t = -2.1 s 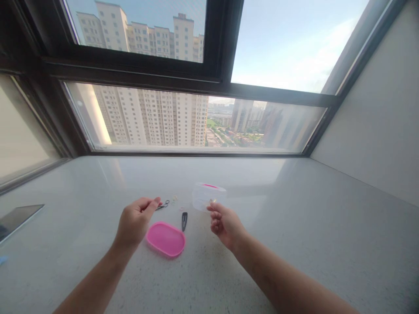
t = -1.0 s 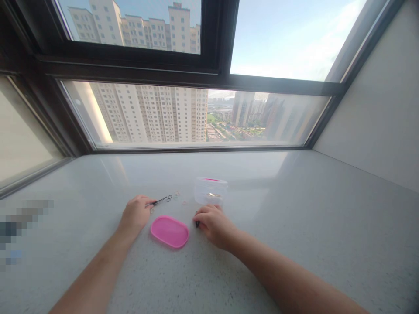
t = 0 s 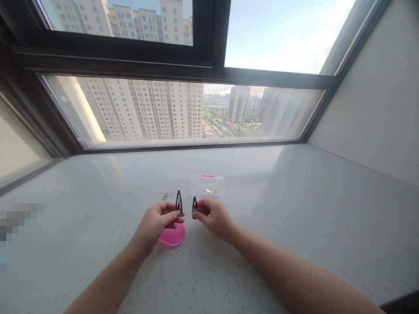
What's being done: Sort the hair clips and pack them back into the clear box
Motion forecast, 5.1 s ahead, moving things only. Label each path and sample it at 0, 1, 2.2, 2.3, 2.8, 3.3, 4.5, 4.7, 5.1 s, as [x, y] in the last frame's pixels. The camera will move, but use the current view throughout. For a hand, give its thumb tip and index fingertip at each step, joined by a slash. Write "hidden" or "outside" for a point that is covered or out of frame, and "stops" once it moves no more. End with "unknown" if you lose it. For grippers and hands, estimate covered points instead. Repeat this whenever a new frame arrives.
black snap hair clip: [179, 202] [183, 208] [186, 209] stops
left hand: [182, 211]/[181, 210] [188, 217]/[183, 194] [189, 221]/[187, 197] stops
right hand: [194, 215]/[194, 212] [197, 217]/[195, 190] [194, 221]/[192, 195] stops

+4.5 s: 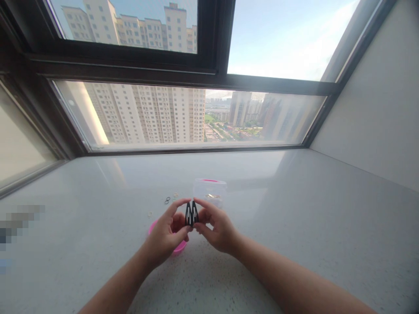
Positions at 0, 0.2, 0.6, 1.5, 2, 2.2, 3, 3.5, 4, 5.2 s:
black snap hair clip: [189, 215] [188, 214] [188, 215] [186, 215] [186, 214] [185, 212] [183, 212] [181, 209] [181, 212] [187, 216]
black snap hair clip: [195, 213] [195, 213] [194, 214] [195, 213] [197, 214] [197, 214] [200, 211] [199, 209] [212, 207] [188, 218]
left hand: [192, 227]/[190, 201] [191, 227]/[190, 201] [191, 229]/[192, 203] [189, 227]/[190, 201] [190, 226]/[190, 201] [189, 224]/[188, 201] [189, 218]/[184, 202] [188, 218]/[184, 199] [184, 218]/[188, 196] [191, 215]/[190, 223]
right hand: [197, 228]/[194, 201] [198, 227]/[195, 201] [197, 227]/[195, 201] [197, 227]/[195, 200] [196, 226]/[194, 201] [195, 226]/[194, 204] [199, 216]/[199, 206] [200, 213]/[198, 218] [212, 208]/[216, 217] [191, 226]/[190, 234]

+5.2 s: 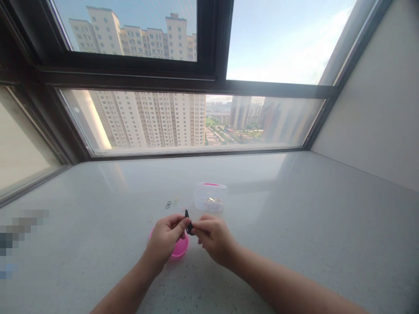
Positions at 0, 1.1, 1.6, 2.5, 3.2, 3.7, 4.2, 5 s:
black snap hair clip: [188, 221] [211, 202] [206, 204] [206, 204] hidden hidden hidden hidden
black snap hair clip: [189, 223] [213, 202] [208, 205] [208, 205] hidden hidden hidden hidden
pink oval tray: [177, 245] [177, 245] [173, 236] [197, 196] [207, 217] [207, 218] [206, 216] [207, 211]
clear plastic box with pink handle: [210, 197] [210, 197] [210, 197] [213, 210] [208, 223] [208, 224] [206, 222] [209, 217]
left hand: [192, 220]/[191, 228] [159, 223]/[158, 224] [160, 219]/[161, 224] [179, 192]/[182, 191] [192, 204]/[194, 209] [193, 211]/[194, 213] [203, 221]/[200, 206] [203, 221]/[202, 201]
right hand: [192, 232]/[191, 240] [217, 198]/[213, 204] [224, 192]/[221, 185] [223, 187]/[222, 195] [217, 192]/[213, 200] [211, 207]/[213, 200] [216, 206]/[219, 209] [212, 209]/[212, 206]

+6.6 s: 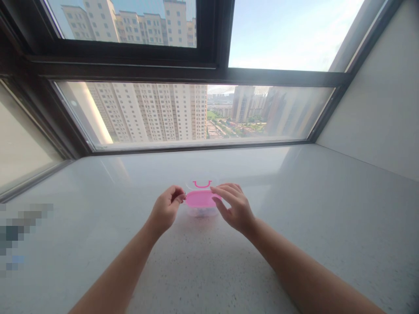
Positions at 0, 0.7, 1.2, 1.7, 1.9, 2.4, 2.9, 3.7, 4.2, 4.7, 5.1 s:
small black hair elastic: [184, 198] [207, 213] [215, 205] [213, 206] [211, 208] [208, 213] [207, 213] [194, 197] stops
small black hair elastic: [183, 200] [206, 213] [194, 202] [193, 201] [195, 203] [205, 214] [206, 213] [194, 198] stops
left hand: [184, 195]/[184, 198] [205, 215]/[204, 216] [195, 202]/[192, 200] [193, 201]/[190, 198] [195, 202]/[192, 199] [203, 217]/[203, 209] [201, 217]/[208, 211] [191, 196]/[196, 198] [190, 199]/[197, 200] [167, 189]/[168, 189] [176, 197]/[177, 198]
right hand: [216, 200]/[209, 191] [212, 215]/[209, 218] [215, 208]/[215, 207] [211, 207]/[211, 208] [211, 209]/[211, 209] [208, 214]/[206, 216] [208, 215]/[205, 219] [215, 204]/[209, 204] [215, 204]/[209, 204] [210, 211]/[208, 216] [207, 215]/[209, 223]

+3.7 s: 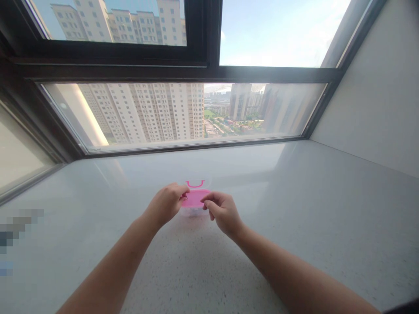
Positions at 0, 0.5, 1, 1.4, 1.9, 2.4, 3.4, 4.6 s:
small pale yellow hair elastic: [169, 196] [169, 196] [169, 196] [169, 196] [169, 195] [185, 216] [185, 217] [206, 194]
left hand: [184, 196]/[189, 198] [183, 200]/[190, 200] [160, 190]/[162, 190] [170, 198]/[171, 198] [168, 193]/[169, 196] [186, 215]/[182, 217] [186, 224]/[184, 220] [184, 195]/[187, 184]
right hand: [207, 203]/[201, 203] [206, 203]/[201, 204] [201, 210]/[200, 215] [199, 215]/[201, 222] [199, 216]/[201, 223] [193, 217]/[190, 219] [194, 216]/[190, 220] [208, 195]/[206, 199]

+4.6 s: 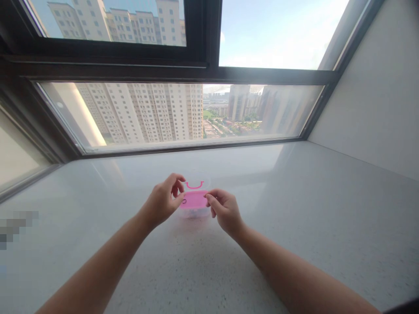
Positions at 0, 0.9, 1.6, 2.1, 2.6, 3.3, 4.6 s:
small pale yellow hair elastic: [206, 196] [206, 196] [204, 200] [204, 201] [203, 201] [202, 201] [198, 200]
small pale yellow hair elastic: [170, 195] [170, 195] [170, 195] [172, 198] [175, 203] [169, 198] [189, 198]
left hand: [183, 196]/[186, 186] [174, 185]/[180, 186] [170, 196]/[172, 198] [170, 199]/[173, 201] [175, 205]/[176, 208] [170, 199]/[169, 206] [145, 205]/[144, 206]

